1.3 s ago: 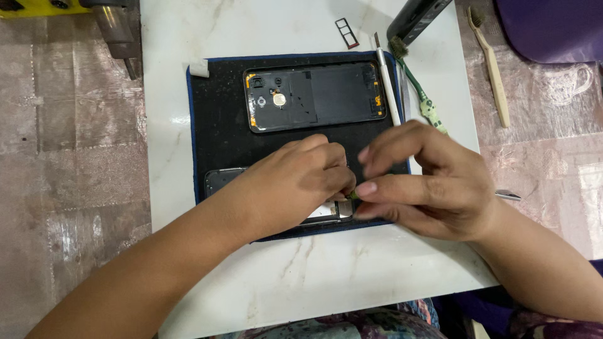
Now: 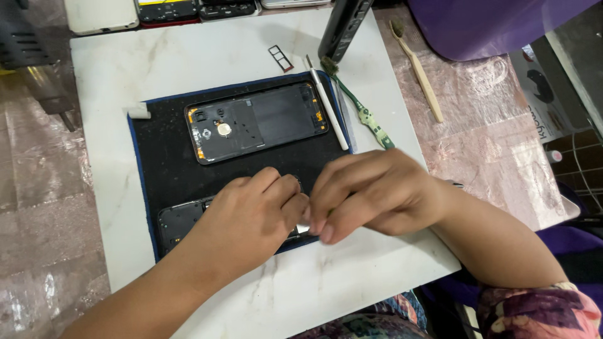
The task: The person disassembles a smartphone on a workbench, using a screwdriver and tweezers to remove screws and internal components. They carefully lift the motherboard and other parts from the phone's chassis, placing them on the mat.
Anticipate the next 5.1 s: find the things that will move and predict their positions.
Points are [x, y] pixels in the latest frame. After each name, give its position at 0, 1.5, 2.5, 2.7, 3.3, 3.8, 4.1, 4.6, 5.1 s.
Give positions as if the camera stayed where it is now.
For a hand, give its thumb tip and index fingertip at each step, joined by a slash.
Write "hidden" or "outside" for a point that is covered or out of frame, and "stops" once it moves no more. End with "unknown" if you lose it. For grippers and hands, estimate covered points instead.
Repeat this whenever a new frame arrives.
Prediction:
green precision screwdriver: hidden [346, 194] [311, 190] [309, 195] [305, 205] [309, 209] [312, 226] [293, 211] [309, 216]
opened smartphone chassis with white battery: [236, 221] [236, 227] [235, 223] [231, 211] [221, 198] stops
left hand: [294, 218]/[293, 213] [234, 138]/[232, 136] [276, 265]/[276, 199] [273, 240]/[276, 189] [258, 231]/[264, 187] stops
right hand: [348, 213]/[335, 236] [358, 196]/[364, 193] [334, 180]/[326, 169] [338, 187]/[330, 174] [327, 196]/[317, 188] [308, 240]/[305, 219] [298, 255]/[296, 245] [299, 247]/[296, 216] [309, 233]/[286, 234]

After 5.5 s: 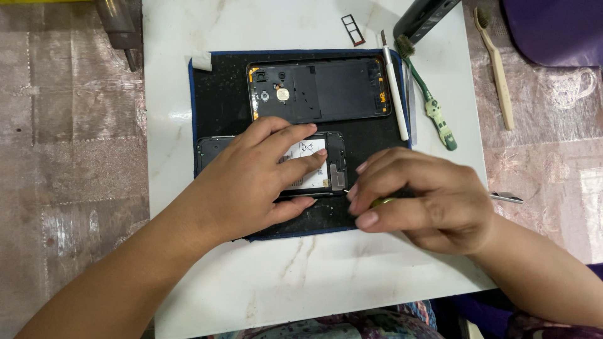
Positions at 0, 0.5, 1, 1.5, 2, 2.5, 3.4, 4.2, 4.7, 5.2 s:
green precision screwdriver: [382, 202] [374, 198] [366, 194] [359, 190] [378, 196] [379, 195] [379, 193] [372, 186] stops
left hand: [304, 204]/[320, 159] [304, 205]/[321, 160] [305, 206]/[320, 159] [305, 205]/[322, 158] [313, 212]/[334, 182] [314, 207]/[331, 183] [317, 205]/[336, 183] stops
right hand: [367, 228]/[365, 222] [379, 196]/[369, 194] [378, 198]/[363, 201] [379, 214]/[371, 194] [374, 214]/[372, 214] [382, 198]/[372, 209] [376, 211]/[377, 208] [374, 201]/[382, 190] [383, 190]/[374, 185] [364, 199]/[375, 176]

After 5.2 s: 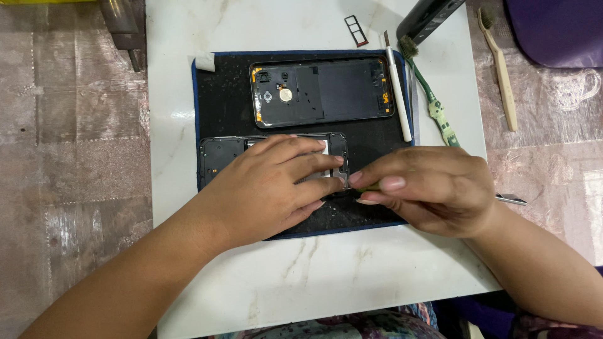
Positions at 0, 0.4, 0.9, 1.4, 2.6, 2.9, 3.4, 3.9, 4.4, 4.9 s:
green precision screwdriver: [371, 188] [394, 163] [440, 149] [455, 111] [395, 171] [391, 164] [394, 159] [404, 156] [419, 152] [379, 178]
left hand: [321, 206]/[340, 184] [321, 208]/[337, 185] [331, 204]/[330, 198] [344, 202]/[333, 200] [328, 167]/[333, 155] [334, 207]/[343, 184] [334, 207]/[343, 186] [347, 211]/[351, 188] [313, 110]/[322, 94] [318, 218]/[332, 171]
right hand: [366, 200]/[377, 177] [378, 178]/[395, 128] [412, 156]/[474, 113] [427, 120]/[501, 74] [384, 190]/[406, 148] [374, 184]/[389, 143] [382, 178]/[402, 131] [388, 173]/[423, 124] [399, 166]/[447, 115] [366, 196]/[386, 158]

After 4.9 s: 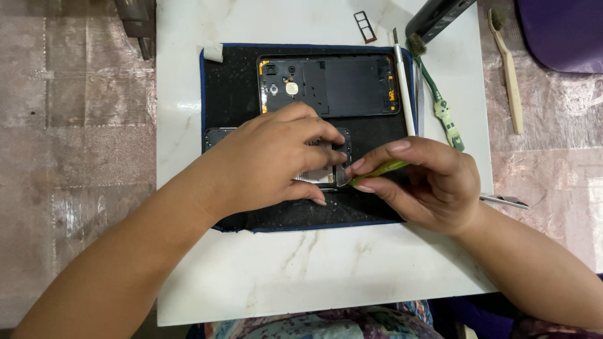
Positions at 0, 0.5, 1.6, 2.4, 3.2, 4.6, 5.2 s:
green precision screwdriver: [384, 169] [371, 189] [362, 190] hidden [353, 192] [364, 187] [396, 164]
left hand: [321, 208]/[337, 162] [322, 205]/[336, 164] [346, 201]/[375, 188] [348, 201]/[353, 191] [359, 215]/[358, 180] [336, 172]/[339, 157] [331, 182]/[344, 165]
right hand: [371, 187]/[392, 148] [356, 204]/[370, 195] [352, 244]/[356, 202] [353, 219]/[353, 196] [354, 212]/[357, 202] [367, 191]/[364, 174] [385, 183]/[403, 142]

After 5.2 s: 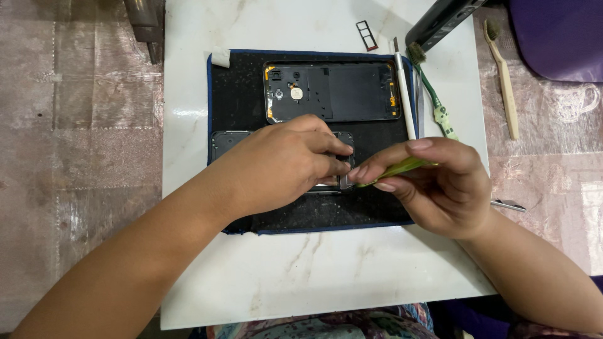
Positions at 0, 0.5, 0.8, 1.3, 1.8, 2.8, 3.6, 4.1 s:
green precision screwdriver: [400, 168] [421, 159] [443, 144] [444, 130] [368, 137] [365, 169] [383, 214] [376, 227]
left hand: [334, 185]/[347, 169] [328, 192]/[337, 186] [329, 196]/[331, 191] [336, 185]/[339, 178] [310, 94]/[312, 92] [315, 205]/[321, 137] [341, 200]/[340, 128] [338, 200]/[339, 127]
right hand: [388, 186]/[408, 146] [406, 173]/[447, 129] [426, 159]/[489, 103] [424, 144]/[484, 92] [375, 154]/[366, 124] [367, 186]/[357, 155] [376, 190]/[367, 183] [368, 195]/[358, 190]

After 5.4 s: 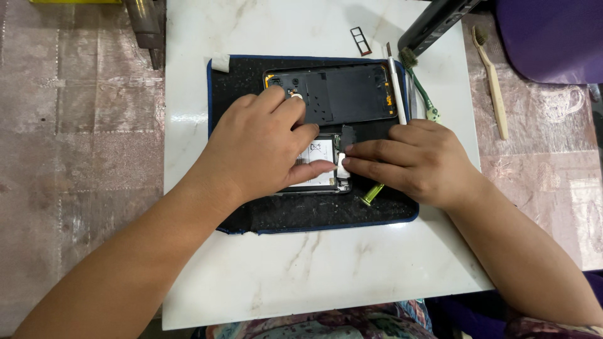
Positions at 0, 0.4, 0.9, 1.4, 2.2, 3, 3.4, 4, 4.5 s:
green precision screwdriver: [375, 191] [412, 143] [419, 135] [467, 129] [440, 135] [385, 165] stops
opened smartphone chassis with white battery: [280, 165] [280, 166] [281, 164] [293, 173] [293, 170] [293, 170] [293, 170] [286, 180] [286, 180]
black speaker cover with silver plate: [346, 153] [381, 100] [359, 95] stops
left hand: [327, 171]/[300, 139] [323, 164]/[301, 130] [314, 206]/[308, 132] [330, 215]/[320, 140] [330, 210]/[346, 148] [330, 213]/[348, 121] [332, 214]/[340, 113] [246, 75]/[299, 78] [249, 85]/[308, 89]
right hand: [368, 172]/[348, 160] [390, 110]/[388, 105] [393, 114]/[392, 98] [490, 122]/[434, 110] [436, 135]/[409, 135] [411, 190]/[388, 183] [450, 282]/[428, 269] [480, 262]/[472, 237] [449, 214]/[447, 192]

